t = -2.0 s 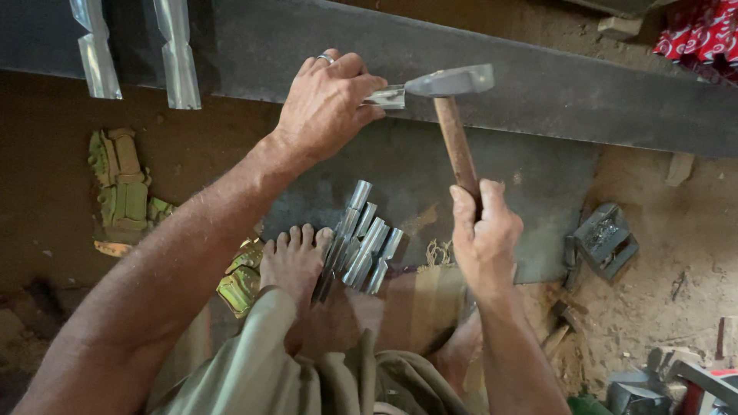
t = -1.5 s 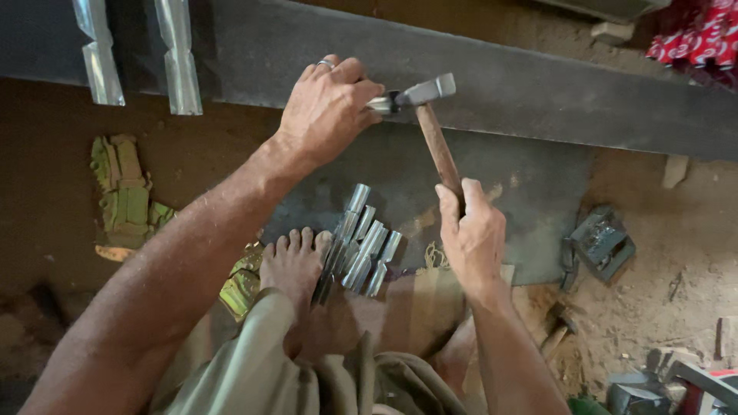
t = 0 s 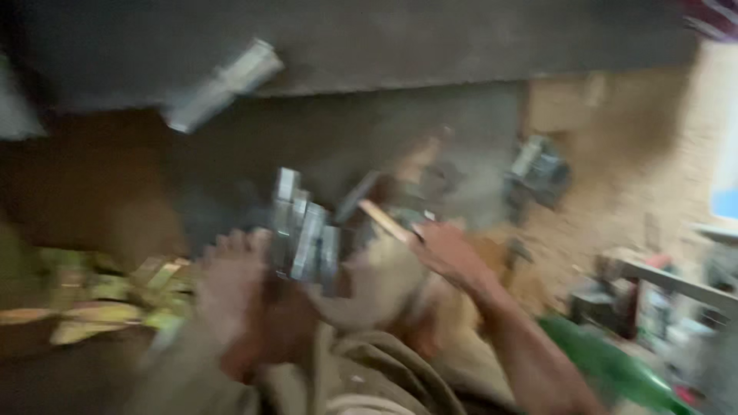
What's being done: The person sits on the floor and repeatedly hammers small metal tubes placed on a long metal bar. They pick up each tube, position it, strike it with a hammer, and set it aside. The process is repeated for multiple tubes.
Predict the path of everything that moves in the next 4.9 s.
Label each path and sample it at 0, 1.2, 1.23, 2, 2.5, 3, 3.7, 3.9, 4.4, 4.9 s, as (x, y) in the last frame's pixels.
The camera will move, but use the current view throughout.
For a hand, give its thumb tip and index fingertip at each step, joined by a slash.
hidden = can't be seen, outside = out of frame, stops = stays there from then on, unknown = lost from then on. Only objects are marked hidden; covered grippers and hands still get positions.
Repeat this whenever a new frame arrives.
hammer with wooden handle: (384, 219) (355, 216) (355, 216) (355, 216) (355, 216) (355, 216) (355, 216) (301, 247) (229, 173) (178, 127)
notched shiny metal tube: (225, 86) (225, 86) (225, 86) (225, 86) (166, 156) (53, 94) (59, 68) (44, 78) (70, 93) (66, 89)
left hand: (253, 259)/(254, 238) (250, 278)/(242, 247) (250, 278)/(241, 246) (231, 277)/(216, 242) (166, 190)/(125, 131) outside/(48, 103) (7, 88)/outside outside (20, 123)/outside (12, 113)/outside
right hand: (409, 235)/(420, 238) (390, 250)/(395, 249) (389, 250)/(394, 248) (346, 265)/(346, 263) (334, 262)/(327, 257) (229, 184)/(230, 180) (112, 83)/(149, 87) (305, 263)/(312, 250) (216, 236)/(242, 225) (164, 179)/(195, 185)

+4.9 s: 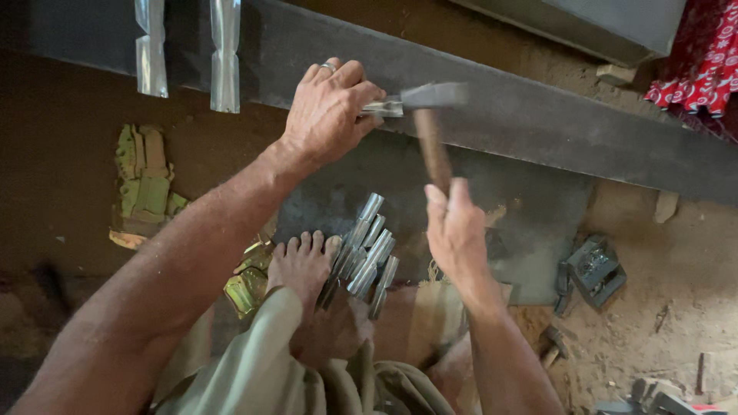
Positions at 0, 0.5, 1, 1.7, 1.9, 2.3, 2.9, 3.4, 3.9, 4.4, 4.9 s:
hammer with wooden handle: (434, 152) (507, 182) (504, 164) (509, 152) (484, 155) (492, 153) (540, 153) (622, 188) (492, 271) (495, 317) (495, 317)
notched shiny metal tube: (376, 108) (414, 107) (424, 113) (430, 110) (427, 112) (433, 109) (436, 107) (439, 109) (409, 74) (337, 70) (247, 65)
left hand: (382, 121)/(383, 93) (424, 125)/(426, 95) (436, 131)/(439, 101) (435, 128)/(444, 100) (434, 128)/(444, 102) (437, 125)/(444, 103) (439, 126)/(443, 101) (441, 124)/(448, 98) (466, 132)/(478, 90) (348, 270)/(350, 244) (412, 211)/(384, 198)
right hand: (437, 186)/(441, 194) (503, 217)/(504, 218) (501, 203)/(503, 212) (506, 189)/(510, 200) (490, 193)/(494, 203) (497, 188)/(506, 198) (528, 196)/(514, 211) (568, 197)/(552, 199) (497, 281)/(489, 296) (643, 263)/(650, 260) (640, 253)/(638, 253)

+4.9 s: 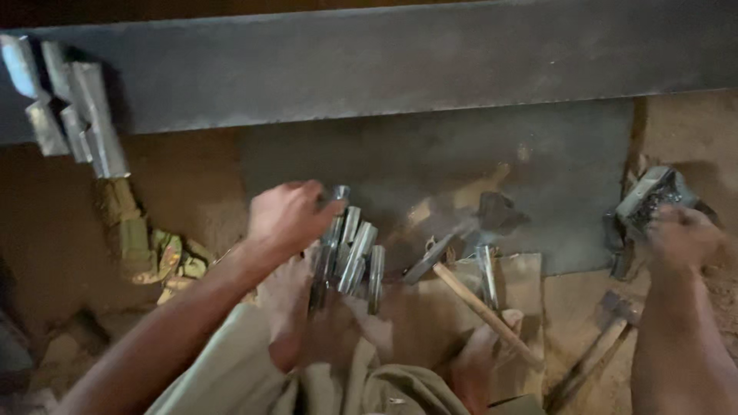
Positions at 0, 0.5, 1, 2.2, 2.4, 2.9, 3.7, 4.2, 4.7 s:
hammer with wooden handle: (470, 300) (470, 300) (470, 300) (447, 244) (377, 140) (340, 115) (465, 46) (385, 119) (385, 112)
notched shiny metal tube: (337, 217) (356, 214) (282, 63) (286, 83) (285, 83) (286, 85) (327, 84) (329, 88) (332, 88)
notched shiny metal tube: hidden (369, 228) (369, 198) stops
left hand: (333, 205)/(307, 196) (331, 180)/(348, 179) (272, 85)/(261, 35) (280, 101)/(268, 72) (277, 99)/(265, 71) (276, 101)/(266, 71) (318, 104)/(310, 69) stops
right hand: (663, 188)/(661, 188) (649, 184)/(647, 210) (361, 77)/(354, 71) (462, 272)/(474, 272) (391, 193)/(407, 192) (358, 158)/(379, 156) (431, 95)/(438, 127) (399, 162)/(420, 169) (397, 159)/(417, 167)

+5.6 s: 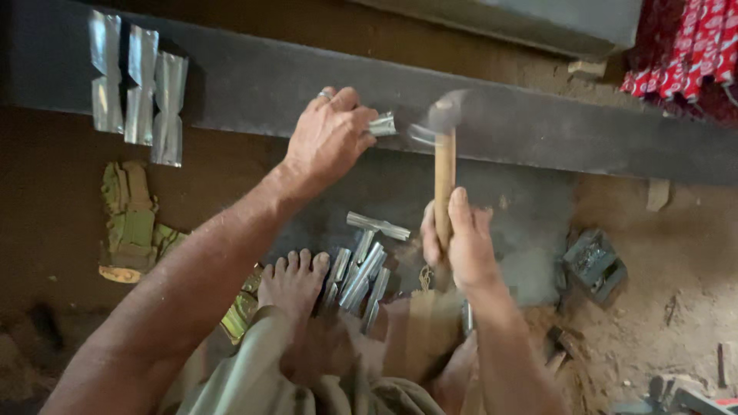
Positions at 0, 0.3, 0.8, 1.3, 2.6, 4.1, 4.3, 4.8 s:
hammer with wooden handle: (444, 173) (545, 226) (496, 153) (496, 153) (491, 145) (441, 167) (423, 167) (426, 164)
notched shiny metal tube: (376, 126) (376, 125) (342, 131) (333, 132) (332, 117) (364, 127) stops
left hand: (369, 143)/(369, 119) (371, 143)/(372, 118) (338, 118)/(357, 103) (333, 150)/(330, 120) (338, 131)/(336, 104) (363, 143)/(364, 114) stops
right hand: (448, 187)/(439, 204) (489, 201)/(470, 220) (511, 165)/(500, 164) (425, 145)/(425, 147) (484, 173)/(491, 184) (445, 208)/(454, 216) (433, 204)/(445, 214) (436, 206)/(442, 216)

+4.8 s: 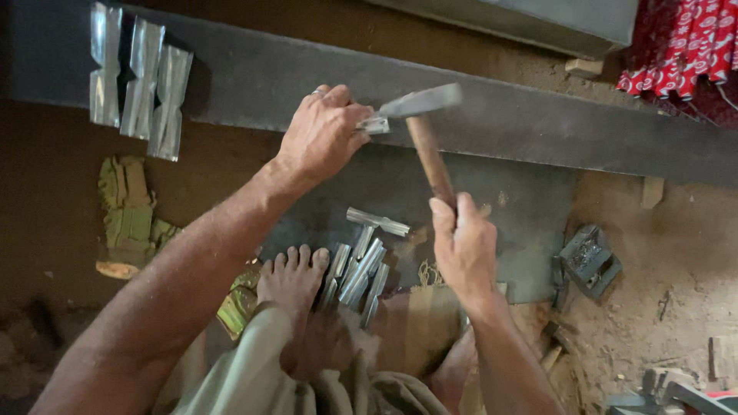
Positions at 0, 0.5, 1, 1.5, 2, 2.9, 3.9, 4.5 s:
hammer with wooden handle: (429, 158) (542, 212) (491, 175) (483, 176) (483, 176) (483, 176) (478, 157) (392, 152)
notched shiny metal tube: (368, 126) (368, 123) (169, 37) (128, 74) (125, 57) stops
notched shiny metal tube: (378, 222) (378, 222) (378, 222) (376, 220) (363, 204) (339, 106) (338, 114) (336, 115)
left hand: (363, 139)/(368, 114) (365, 144)/(369, 117) (316, 258)/(311, 244) (313, 269)/(317, 251) (312, 230)/(316, 204) (338, 122)/(341, 89) (342, 129)/(341, 104) (341, 131)/(339, 103)
right hand: (436, 202)/(442, 213) (476, 203)/(464, 214) (491, 167)/(496, 177) (399, 233)/(402, 212) (387, 219)/(390, 201) (408, 122)/(412, 118) (475, 201)/(482, 203) (413, 196)/(427, 200)

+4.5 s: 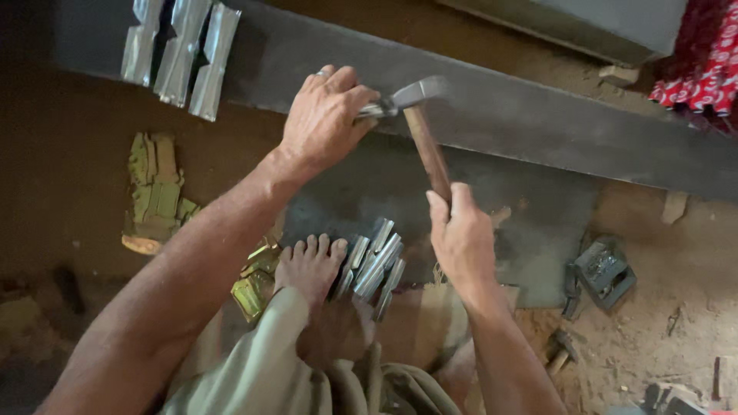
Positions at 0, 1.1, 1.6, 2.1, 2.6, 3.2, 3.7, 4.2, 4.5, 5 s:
hammer with wooden handle: (427, 150) (470, 159) (477, 155) (455, 155) (574, 221) (527, 155) (527, 155) (527, 155) (527, 155) (446, 140)
notched shiny metal tube: (370, 110) (400, 118) (402, 119) (403, 119) (402, 118) (367, 114) (360, 102) (365, 102) stops
left hand: (372, 125)/(373, 98) (391, 135)/(399, 109) (393, 135)/(399, 111) (393, 135)/(399, 112) (394, 137)/(399, 114) (348, 113)/(384, 111) (359, 123)/(360, 85) (370, 116)/(370, 89) stops
right hand: (438, 193)/(451, 197) (466, 209)/(476, 212) (468, 203)/(479, 207) (458, 204)/(468, 210) (502, 209)/(492, 225) (556, 177)/(556, 162) (447, 133)/(444, 143) (412, 96)/(419, 89) (505, 155)/(550, 148) (450, 187)/(459, 186)

